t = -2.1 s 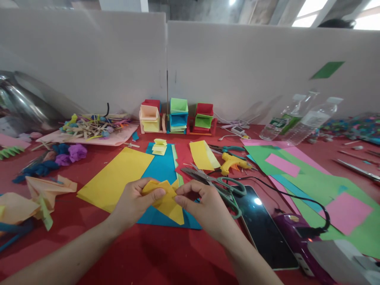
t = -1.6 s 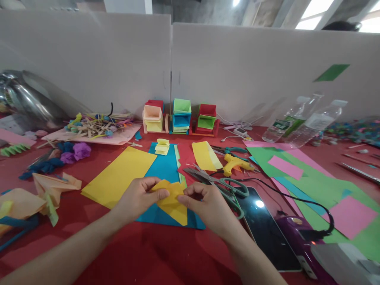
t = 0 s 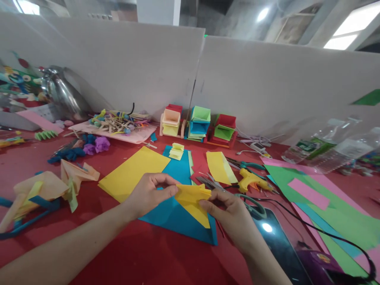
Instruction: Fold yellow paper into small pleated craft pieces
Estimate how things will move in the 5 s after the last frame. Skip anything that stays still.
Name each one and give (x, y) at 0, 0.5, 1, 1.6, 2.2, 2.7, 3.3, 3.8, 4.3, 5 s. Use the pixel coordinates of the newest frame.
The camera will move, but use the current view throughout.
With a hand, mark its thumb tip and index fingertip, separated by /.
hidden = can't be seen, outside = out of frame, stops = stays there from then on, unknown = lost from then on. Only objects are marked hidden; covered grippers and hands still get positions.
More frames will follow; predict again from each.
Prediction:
small folded yellow paper: (194, 201) (192, 203) (192, 202) (188, 205) (186, 215) (185, 220) (191, 221) (191, 214) (181, 182) (187, 206)
left hand: (179, 187)/(179, 189) (174, 185)/(172, 191) (172, 178)/(174, 183) (177, 182)/(172, 188) (185, 217)/(177, 213) (184, 218)/(178, 220) (181, 209)/(178, 215) (181, 203)/(175, 211) (178, 181)/(182, 184) (188, 196)/(182, 197)
right hand: (200, 200)/(207, 205) (199, 201)/(208, 210) (199, 202)/(211, 213) (197, 208)/(211, 219) (194, 213)/(203, 222) (193, 220)/(201, 227) (189, 221)/(191, 205) (196, 212)/(201, 217) (200, 196)/(199, 181) (189, 207)/(190, 208)

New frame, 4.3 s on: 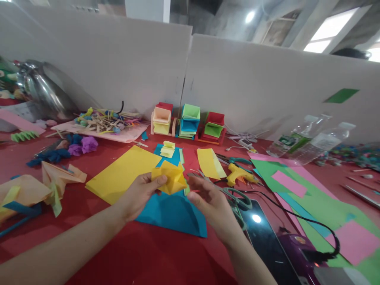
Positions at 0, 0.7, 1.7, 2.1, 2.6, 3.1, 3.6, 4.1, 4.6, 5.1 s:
small folded yellow paper: (170, 177) (176, 201) (177, 186) (180, 191) (182, 188) (171, 204) (179, 194) (170, 198) (169, 200) (165, 195)
left hand: (168, 177)/(172, 180) (177, 191)/(172, 192) (178, 191)/(181, 190) (178, 195)/(179, 201) (178, 199)/(181, 187) (177, 192)/(174, 196) (173, 201)/(182, 201) (157, 224)/(171, 205) (159, 219)/(168, 209) (155, 222)/(170, 189)
right hand: (189, 190)/(188, 176) (178, 201)/(180, 203) (181, 192)/(185, 200) (183, 192)/(183, 195) (184, 192)/(186, 193) (179, 196)/(182, 198) (191, 201)/(187, 204) (177, 212)/(173, 209) (177, 214)/(172, 209) (174, 203)/(169, 202)

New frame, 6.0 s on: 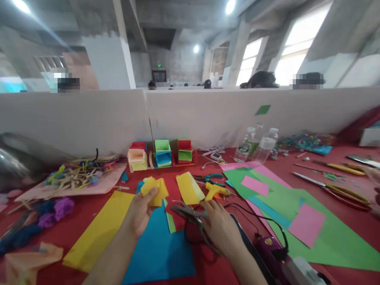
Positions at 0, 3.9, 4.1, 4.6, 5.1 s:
small folded yellow paper: (155, 191) (151, 198) (151, 199) (149, 191) (147, 194)
left hand: (161, 189)/(161, 186) (159, 194)/(157, 187) (160, 197)/(155, 185) (155, 189)/(153, 182) (150, 189)/(149, 187)

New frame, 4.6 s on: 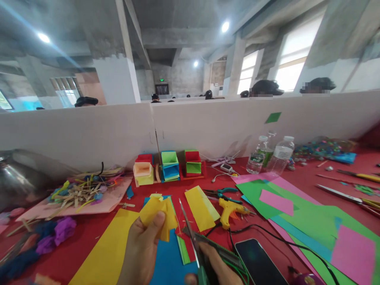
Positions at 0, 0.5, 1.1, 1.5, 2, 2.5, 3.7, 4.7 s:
small folded yellow paper: (159, 216) (157, 221) outside outside outside outside stops
left hand: (167, 213)/(163, 203) (161, 215)/(159, 211) (155, 280)/(157, 283) outside outside outside outside outside

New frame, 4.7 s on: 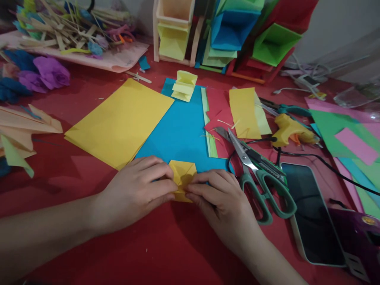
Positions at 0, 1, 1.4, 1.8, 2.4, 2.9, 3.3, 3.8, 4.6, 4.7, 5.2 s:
left hand: (173, 192)/(175, 191) (173, 181)/(167, 184) (171, 178)/(164, 180) (173, 224)/(192, 210) (172, 229)/(181, 200) (164, 188)/(176, 181) (167, 191)/(165, 194) (165, 181)/(161, 186) (169, 178)/(159, 181) (168, 178)/(159, 180) (166, 189)/(172, 186)
right hand: (191, 190)/(185, 192) (196, 184)/(191, 190) (192, 184)/(194, 191) (195, 185)/(194, 191) (196, 183)/(199, 185) (191, 189)/(189, 183) (190, 193)/(188, 191) (190, 184)/(189, 190) (190, 184)/(191, 190) (190, 185)/(191, 191) (189, 195)/(179, 190)

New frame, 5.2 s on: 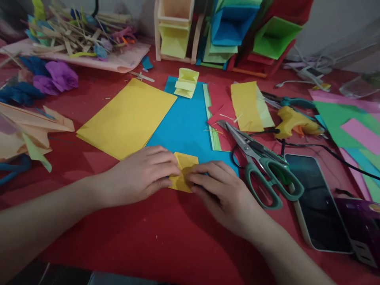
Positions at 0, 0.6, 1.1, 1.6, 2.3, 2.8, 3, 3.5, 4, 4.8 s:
small folded yellow paper: (184, 172) (184, 175) (186, 184) (181, 193) (180, 201) (183, 188) (183, 189) (182, 193) (185, 201) (185, 203)
left hand: (173, 180)/(179, 178) (172, 185)/(180, 178) (184, 182)/(178, 183) (187, 180)/(183, 184) (187, 181)/(187, 186) (185, 183)/(187, 189) (186, 184)/(186, 191) (187, 187)/(185, 196) (190, 193)/(186, 204) (188, 183)/(175, 192)
right hand: (195, 185)/(186, 181) (201, 187)/(194, 187) (197, 178)/(194, 177) (199, 187)/(184, 179) (205, 199)/(184, 185) (196, 191)/(189, 187) (197, 190)/(188, 186) (196, 193)/(183, 195) (194, 195)/(190, 205) (198, 189)/(191, 194)

